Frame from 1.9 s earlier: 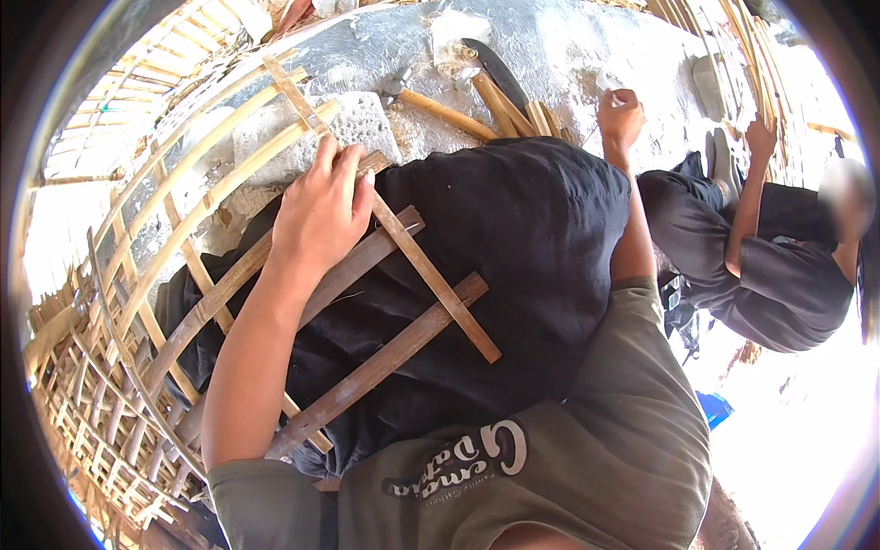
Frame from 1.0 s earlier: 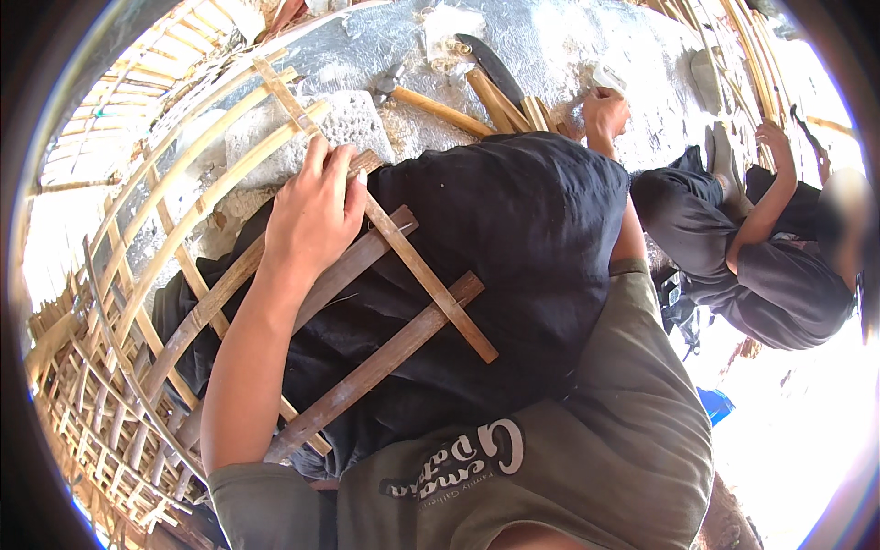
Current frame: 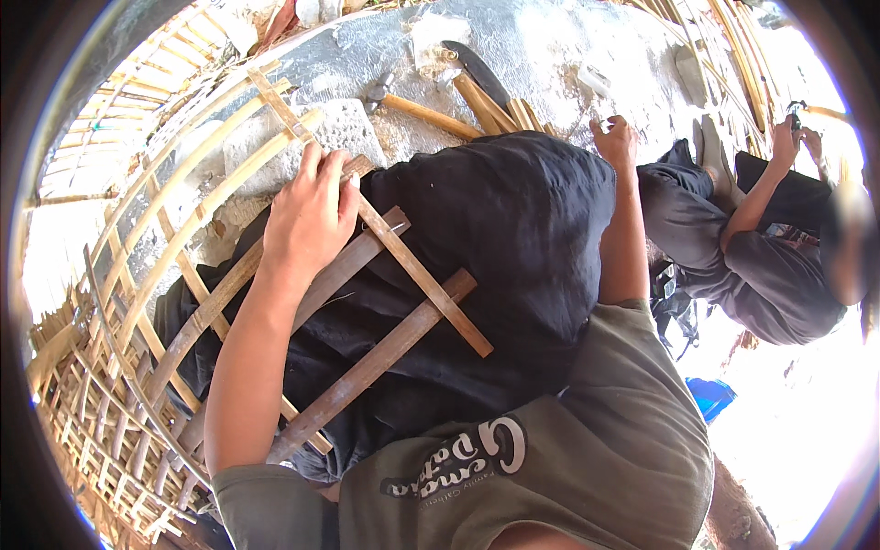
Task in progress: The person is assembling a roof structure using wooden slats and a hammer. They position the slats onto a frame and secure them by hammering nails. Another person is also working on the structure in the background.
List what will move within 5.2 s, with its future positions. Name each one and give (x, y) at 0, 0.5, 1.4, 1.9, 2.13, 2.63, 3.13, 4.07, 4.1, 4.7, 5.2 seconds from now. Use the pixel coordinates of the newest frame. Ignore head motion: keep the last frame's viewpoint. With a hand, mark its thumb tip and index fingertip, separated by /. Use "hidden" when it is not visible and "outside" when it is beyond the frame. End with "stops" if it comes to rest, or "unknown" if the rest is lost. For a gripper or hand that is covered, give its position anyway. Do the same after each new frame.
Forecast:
right hand: (594, 125)/(612, 122) (598, 126)/(604, 126) (623, 87)/(629, 86) (600, 102)/(604, 101) (587, 113)/(593, 112) (604, 106)/(611, 103) (613, 84)/(618, 80) (598, 85)/(598, 83) (601, 80)/(602, 78) (624, 104)/(629, 102) (590, 149)/(603, 141)

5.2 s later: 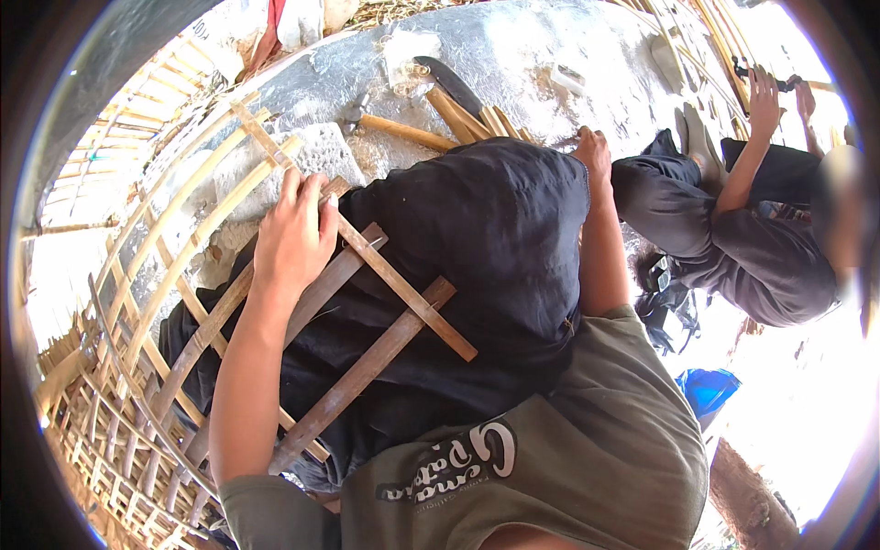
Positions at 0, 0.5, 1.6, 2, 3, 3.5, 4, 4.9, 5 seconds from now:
small clear plastic container: (568, 80) (568, 80) (568, 80) (568, 80) (573, 80) (548, 77) (547, 92) stops
right hand: (571, 149)/(584, 139) (586, 139)/(582, 139) (583, 152)/(580, 147) (588, 141)/(585, 140) (595, 84)/(589, 74) (570, 91)/(560, 88) (564, 118)/(567, 95) (552, 180)/(552, 162) (552, 187)/(553, 168)

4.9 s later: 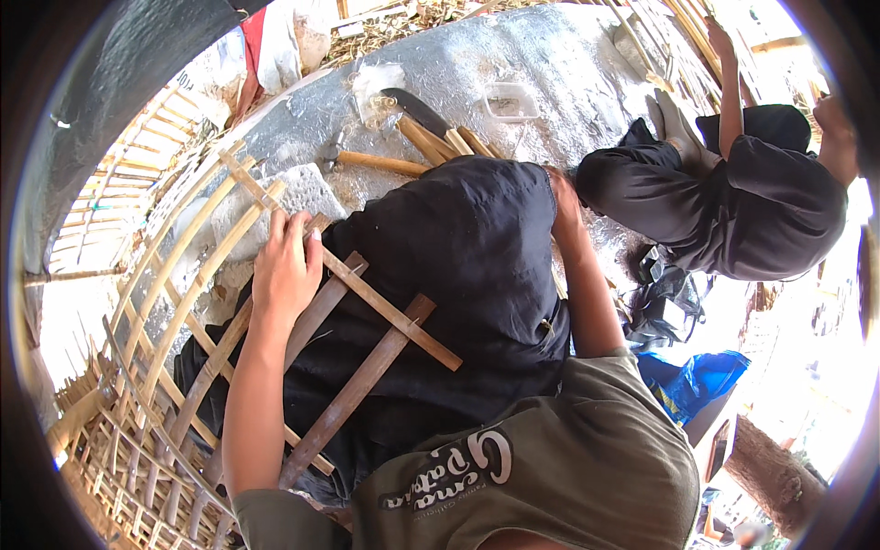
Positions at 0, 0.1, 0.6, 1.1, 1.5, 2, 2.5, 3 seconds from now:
curved bamboo lattice frame: (228, 342) (228, 340) (227, 343) (228, 341) (203, 377) (207, 370) (206, 368) (210, 354)
left hand: (313, 236)/(307, 219) (313, 236)/(307, 219) (311, 236)/(304, 220) (313, 231)/(306, 218) (322, 224)/(311, 212) (315, 226)/(300, 199) (281, 220)/(269, 198) (239, 227)/(229, 220)
right hand: (525, 188)/(523, 170) (526, 195)/(525, 177) (524, 213)/(524, 186) (552, 203)/(555, 190) (562, 227)/(557, 210) (578, 194)/(588, 206) (405, 326)/(394, 308) (571, 226)/(577, 214)

